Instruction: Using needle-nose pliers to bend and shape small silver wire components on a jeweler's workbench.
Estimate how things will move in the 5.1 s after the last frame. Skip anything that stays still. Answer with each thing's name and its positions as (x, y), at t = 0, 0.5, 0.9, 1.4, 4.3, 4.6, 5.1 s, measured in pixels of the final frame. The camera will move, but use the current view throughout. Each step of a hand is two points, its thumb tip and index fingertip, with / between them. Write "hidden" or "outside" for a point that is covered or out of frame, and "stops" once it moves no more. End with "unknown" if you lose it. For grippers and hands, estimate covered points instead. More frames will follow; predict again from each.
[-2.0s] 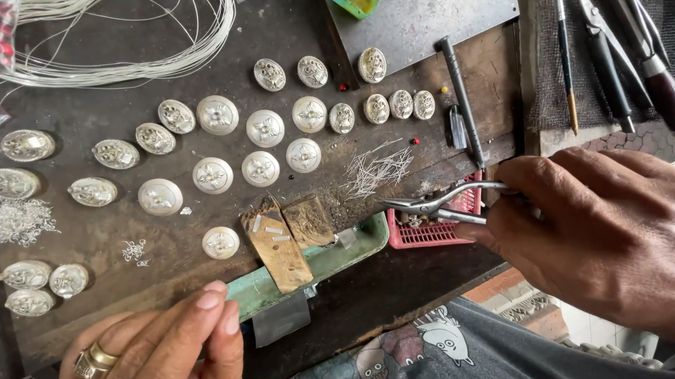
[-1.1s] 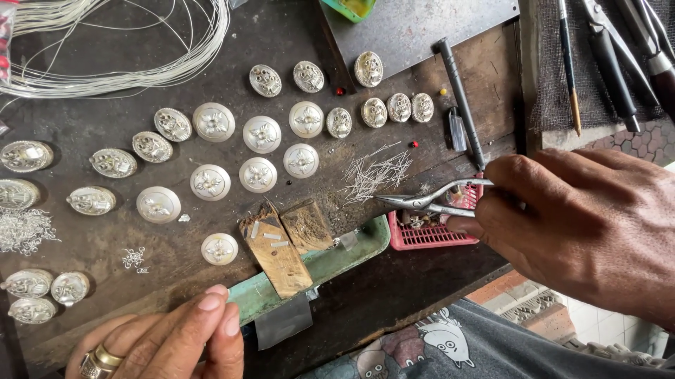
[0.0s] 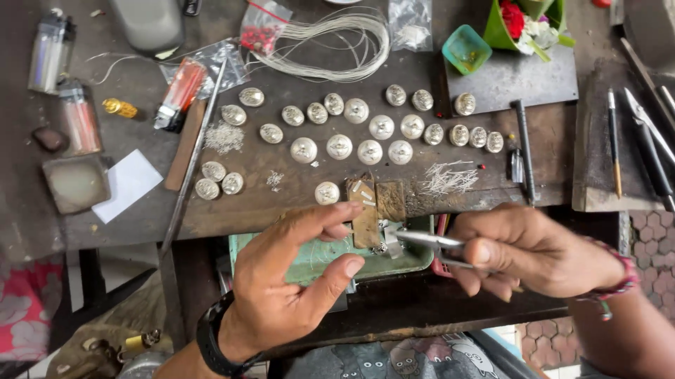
steel needle-nose pliers: (448, 247) (398, 260) (399, 262) (520, 213) outside stops
black smartphone: hidden hidden hidden hidden (625, 289) (541, 269) (490, 230)
short silver wire piece: (408, 220) (352, 247) hidden hidden hidden hidden hidden
left hand: (356, 257)/(344, 210) (347, 250)/(348, 235) (353, 253)/(354, 247) (326, 233)/(329, 231) (363, 271)/(377, 267) (374, 275)/(381, 268) (378, 274)/(387, 266)
right hand: (473, 252)/(471, 284) (422, 259)/(445, 279) (423, 262)/(442, 285) (520, 235)/(499, 248) outside/(639, 245) (561, 303)/(570, 247) (485, 220)/(538, 227)

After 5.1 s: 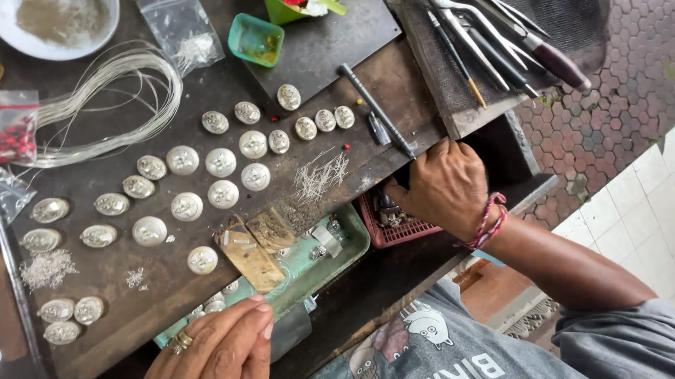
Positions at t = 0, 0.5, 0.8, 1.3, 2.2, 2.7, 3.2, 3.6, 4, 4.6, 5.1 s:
steel needle-nose pliers: (474, 16) (474, 16) (474, 16) (467, 7) outside outside outside outside outside outside outside
short silver wire piece: hidden hidden hidden hidden hidden (174, 347) (175, 347) (177, 348) (174, 351) (171, 361) (173, 348)
left hand: (259, 323)/(267, 308) (260, 317)/(261, 302) (259, 317)/(262, 304) (246, 328)/(250, 310) (166, 361)/(179, 346) (136, 378)/(148, 355) (145, 373)/(153, 357) (143, 378)/(153, 359) (143, 378)/(151, 361) outside outside/(140, 373)
right hand: (381, 181)/(429, 164) (387, 192)/(434, 156) (421, 188)/(453, 176) (464, 45)/(487, 29) (267, 316)/(281, 319) (248, 334)/(283, 337) (241, 338)/(279, 343) (245, 334)/(282, 339) (241, 343)/(283, 343) (240, 357)/(276, 342) (247, 340)/(265, 307)

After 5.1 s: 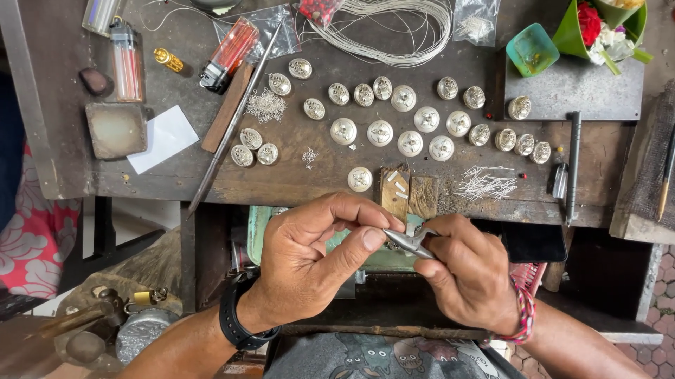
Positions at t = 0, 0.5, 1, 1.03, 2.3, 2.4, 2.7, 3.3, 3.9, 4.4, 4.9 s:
steel needle-nose pliers: (420, 246) (428, 253) (426, 256) (426, 256) (434, 254) (433, 250) (430, 241) (433, 253) (459, 260) (450, 259) (437, 259)
short silver wire piece: (383, 230) (390, 234) (388, 234) (388, 234) (392, 232) (391, 230) (389, 228) (389, 237) (410, 251) (402, 243) (395, 237)
left hand: (378, 233)/(386, 228) (384, 237)/(391, 232) (386, 244)/(388, 232) (385, 244)/(387, 232) (390, 240)/(394, 226) (387, 238)/(396, 227) (386, 238)/(395, 222) (384, 240)/(395, 233) (400, 249)/(417, 243) (398, 251)/(410, 238) (392, 246)/(400, 233)
right hand: (425, 265)/(430, 252) (447, 262)/(443, 294) (433, 272)/(435, 273) (431, 272)/(434, 271) (445, 271)/(446, 277) (438, 269)/(442, 260) (430, 263)/(442, 245) (447, 272)/(428, 267) (481, 276)/(496, 283) (467, 274)/(466, 280) (448, 276)/(447, 279)

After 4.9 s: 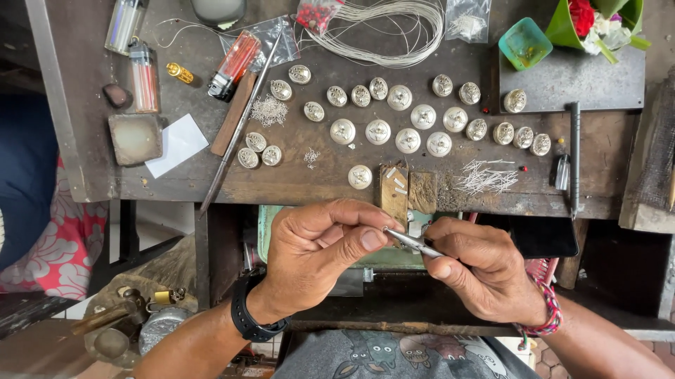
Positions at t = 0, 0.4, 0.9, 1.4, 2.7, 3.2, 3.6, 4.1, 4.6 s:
steel needle-nose pliers: (427, 249) (421, 249) (427, 247) (424, 247) (420, 245) (410, 249) (405, 249) (409, 251) (417, 257)
short silver wire piece: (385, 228) (381, 227) (382, 227) (380, 227) (375, 221) (369, 222) (369, 223) (370, 225) (373, 228)
left hand: (379, 237)/(387, 224) (377, 238)/(381, 222) (377, 239)/(386, 223) (373, 228)/(388, 222) (364, 218)/(377, 219) (356, 210)/(372, 217) (357, 213)/(373, 221) (359, 216)/(373, 221) (364, 226)/(371, 215)
right hand: (437, 265)/(439, 269) (429, 265)/(432, 266) (437, 262)/(439, 270) (435, 264)/(437, 267) (427, 258)/(431, 257) (424, 261)/(397, 280) (419, 260)/(411, 288) (424, 259)/(421, 293) (435, 260)/(450, 288)

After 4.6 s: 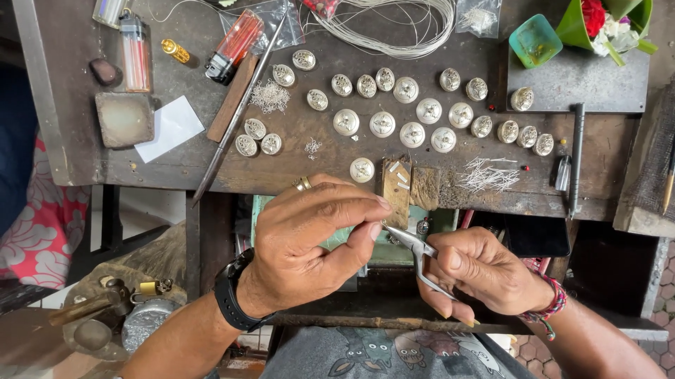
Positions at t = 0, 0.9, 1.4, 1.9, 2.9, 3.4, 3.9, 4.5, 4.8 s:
steel needle-nose pliers: (424, 255) (414, 253) (407, 250) (404, 248) (413, 237) stops
short silver wire piece: (383, 224) (379, 224) (376, 218) (371, 217) (376, 213) (372, 208) (372, 208) (374, 212) (378, 209)
left hand: (376, 222)/(384, 211) (371, 215)/(375, 215) (369, 213)/(370, 210) (363, 210)/(371, 219) (360, 205)/(370, 208) (363, 205)/(371, 205) (361, 200)/(374, 207) (367, 207)/(375, 212) (374, 210)/(380, 213)
right hand: (444, 259)/(456, 288) (430, 264)/(439, 292) (420, 267)/(426, 293) (421, 260)/(433, 283) (423, 256)/(424, 257) (416, 253)/(419, 246) (417, 251)/(421, 252) (422, 254)/(426, 254) (423, 252)/(428, 249)

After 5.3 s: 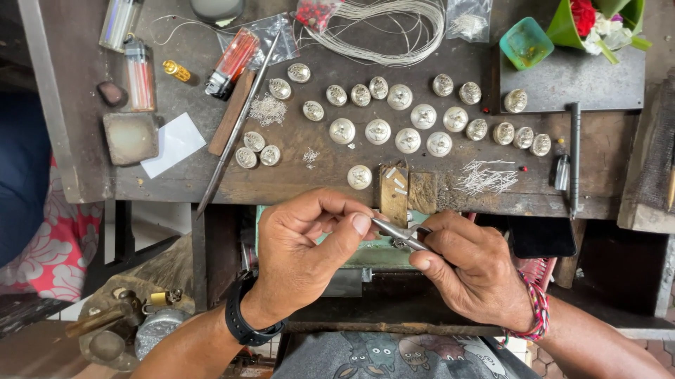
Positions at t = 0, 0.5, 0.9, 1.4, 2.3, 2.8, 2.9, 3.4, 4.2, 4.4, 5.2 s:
steel needle-nose pliers: (413, 240) (416, 248) (401, 265) (411, 256) (566, 223) (559, 213) (558, 211) (553, 209) (482, 241) (471, 241) (401, 237)
short silver wire piece: (372, 219) (343, 181) (320, 151) hidden hidden hidden hidden hidden hidden hidden hidden
short silver wire piece: hidden hidden hidden hidden hidden hidden hidden (500, 188) (417, 224) (408, 225) (371, 205)
left hand: (365, 218)/(370, 219) (352, 191)/(353, 192) (305, 154)/(312, 157) (323, 151)/(324, 157) (433, 225)/(385, 238) (439, 225)/(392, 235) (439, 224)/(393, 235) (437, 227)/(393, 235) (413, 227)/(412, 208) (404, 226)/(404, 218) (355, 214)/(363, 205)
right hand: (419, 258)/(425, 255) (423, 270)/(432, 259) (411, 287)/(429, 271) (423, 278)/(440, 264) (578, 248)/(608, 254) (569, 243)/(620, 241) (560, 234)/(614, 238) (563, 230)/(603, 238) (555, 241)/(549, 267) (479, 269)/(537, 265) (426, 244)/(430, 269)

